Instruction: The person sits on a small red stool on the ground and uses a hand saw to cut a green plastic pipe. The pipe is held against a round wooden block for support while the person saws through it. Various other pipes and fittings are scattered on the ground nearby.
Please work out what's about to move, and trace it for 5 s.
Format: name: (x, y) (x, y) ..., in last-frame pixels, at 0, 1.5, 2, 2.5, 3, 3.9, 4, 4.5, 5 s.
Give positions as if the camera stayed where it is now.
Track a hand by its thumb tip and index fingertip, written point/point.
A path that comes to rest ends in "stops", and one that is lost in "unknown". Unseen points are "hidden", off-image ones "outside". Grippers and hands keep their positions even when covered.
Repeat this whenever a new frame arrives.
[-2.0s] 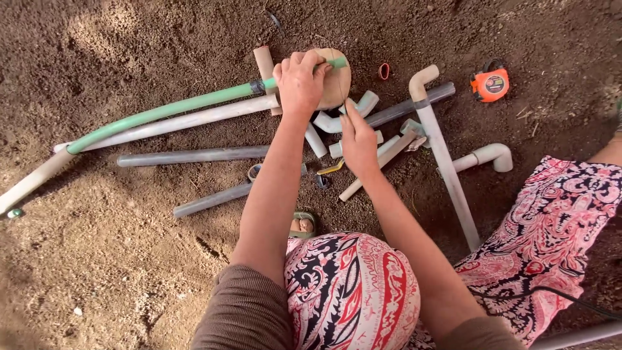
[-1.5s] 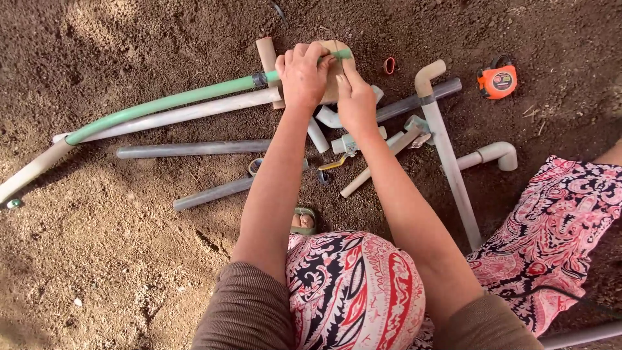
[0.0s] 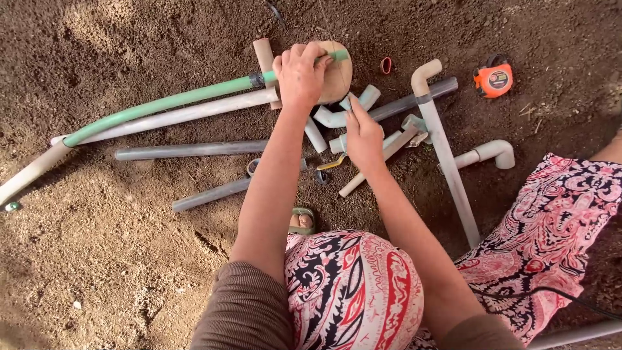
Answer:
green plastic pipe with white extension: (165, 103) (162, 104) (164, 104) (164, 103) (166, 102) (164, 117) (164, 116) (143, 178) (200, 228)
thin hand saw blade: (341, 74) (344, 91) (340, 65) (339, 61) (346, 93) (354, 86) (367, 96) (505, 115) (429, 210)
left hand: (326, 58)/(320, 58) (329, 54)/(320, 58) (328, 56)/(319, 59) (328, 55)/(320, 57) (329, 55)/(321, 58) (326, 77)/(322, 64) (320, 77)/(319, 68) (352, 96)/(348, 77) (392, 162)/(375, 155)
right hand: (351, 115)/(351, 96) (355, 144)/(359, 124) (341, 102)/(344, 80) (341, 98)/(344, 75) (351, 144)/(356, 123) (367, 147)/(371, 128) (380, 150)/(375, 134) (489, 271)/(475, 218) (445, 302)/(446, 267)

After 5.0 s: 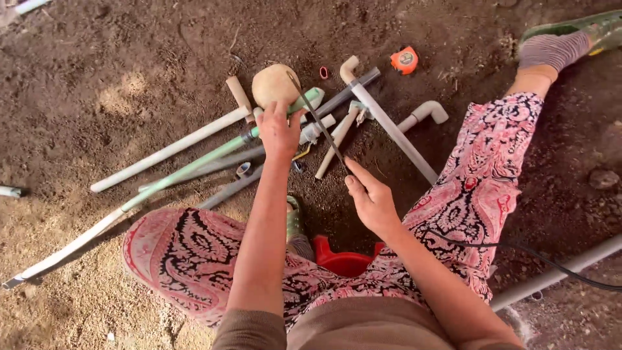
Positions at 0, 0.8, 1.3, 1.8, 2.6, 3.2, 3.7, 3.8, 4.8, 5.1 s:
green plastic pipe with white extension: (185, 171) (170, 181) (173, 188) (163, 180) (157, 182) (180, 169) (176, 172) (163, 181) (171, 181) (165, 182)
thin hand saw blade: (317, 119) (318, 131) (317, 129) (309, 125) (290, 103) (299, 104) (306, 121) (295, 114) (299, 111) (293, 113)
left hand: (305, 110)/(292, 107) (304, 110)/(294, 98) (302, 106)/(296, 99) (294, 102)/(288, 97) (292, 101)/(283, 97) (290, 103)/(282, 98) (294, 108)/(284, 102) (294, 106)/(284, 103) (297, 106)/(287, 102) (285, 104)/(278, 99)
right hand: (349, 180)/(348, 160) (345, 186)/(345, 168) (347, 183)/(347, 164) (337, 183)/(338, 164) (313, 146)/(314, 128) (327, 160)/(326, 139) (322, 166)/(328, 151) (319, 166)/(321, 149) (323, 163)/(324, 143) (320, 173)/(321, 152)

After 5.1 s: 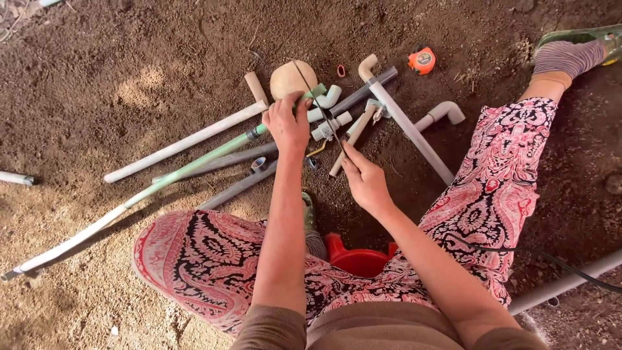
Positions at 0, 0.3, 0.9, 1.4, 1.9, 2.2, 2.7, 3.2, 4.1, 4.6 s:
green plastic pipe with white extension: (183, 172) (181, 174) (178, 173) (179, 177) (175, 178) (175, 175) (174, 138) (180, 130) stops
thin hand saw blade: (318, 104) (314, 99) (316, 104) (317, 106) (306, 91) (310, 100) (351, 113) (312, 82) (295, 66) (301, 82)
left hand: (306, 96)/(298, 92) (312, 98)/(302, 95) (310, 99)/(299, 95) (308, 97)/(298, 96) (309, 98)/(299, 98) (308, 100)/(298, 99) (291, 67)/(283, 62) (293, 70)/(288, 67) stops
right hand: (344, 165)/(344, 145) (329, 142)/(331, 121) (341, 160)/(341, 140) (336, 149)/(336, 128) (330, 144)/(332, 124) (333, 155)/(337, 143) (347, 150)/(356, 140) (326, 111)/(327, 105) (306, 87)/(310, 80) (318, 116)/(319, 105)

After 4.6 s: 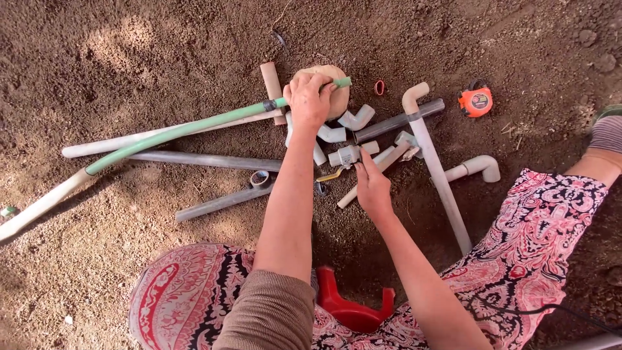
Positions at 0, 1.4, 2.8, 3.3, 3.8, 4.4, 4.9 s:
thin hand saw blade: (349, 117) (343, 86) (337, 67) (351, 111) (336, 69) (339, 76) (350, 113)
right hand: (360, 167)/(362, 150) (350, 122)/(353, 107) (352, 116)/(351, 103) (365, 166)/(364, 150) (348, 119)/(347, 104) (351, 122)/(351, 110) (360, 163)/(362, 147)

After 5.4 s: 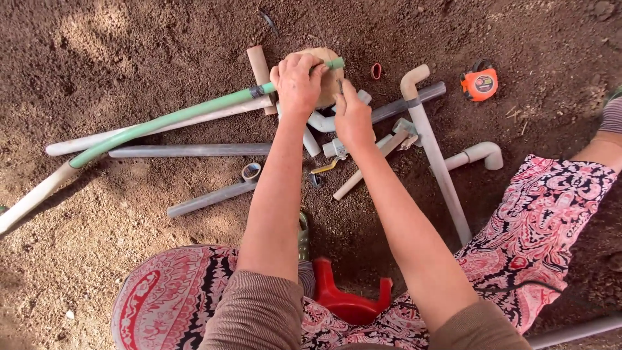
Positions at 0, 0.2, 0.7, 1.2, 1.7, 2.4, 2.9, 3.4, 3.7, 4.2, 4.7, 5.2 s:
thin hand saw blade: (329, 51) (330, 62) (343, 101) (329, 57) (337, 86) (343, 105) (328, 58) (334, 79) (327, 51) (341, 101) (328, 57) (334, 90)
right hand: (339, 96)/(339, 79) (341, 111)/(344, 95) (359, 153)/(358, 135) (344, 102)/(344, 87) (356, 144)/(357, 127) (357, 157)/(360, 141) (339, 102)/(341, 86) (349, 134)/(351, 118) (335, 95)/(336, 76) (355, 160)/(357, 141) (337, 101)/(338, 84) (349, 149)/(350, 130)

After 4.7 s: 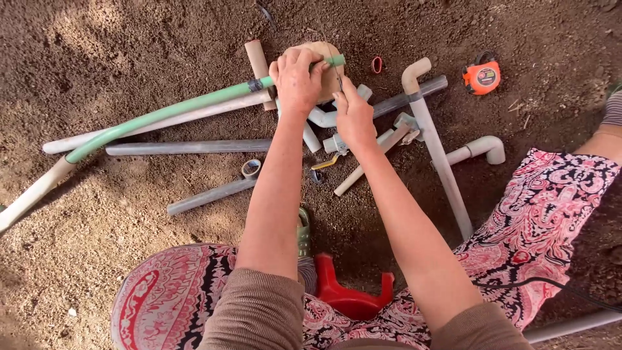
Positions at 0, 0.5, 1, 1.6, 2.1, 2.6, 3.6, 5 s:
thin hand saw blade: (330, 49) (338, 83) (335, 58) (333, 48) (341, 90) (327, 46) (333, 72) (338, 86)
right hand: (340, 95)/(341, 77) (353, 144)/(354, 124) (344, 110)/(345, 93) (337, 81)/(337, 63) (355, 153)/(357, 134) (334, 79)/(333, 61) (345, 121)/(347, 106) (356, 143)/(354, 127)

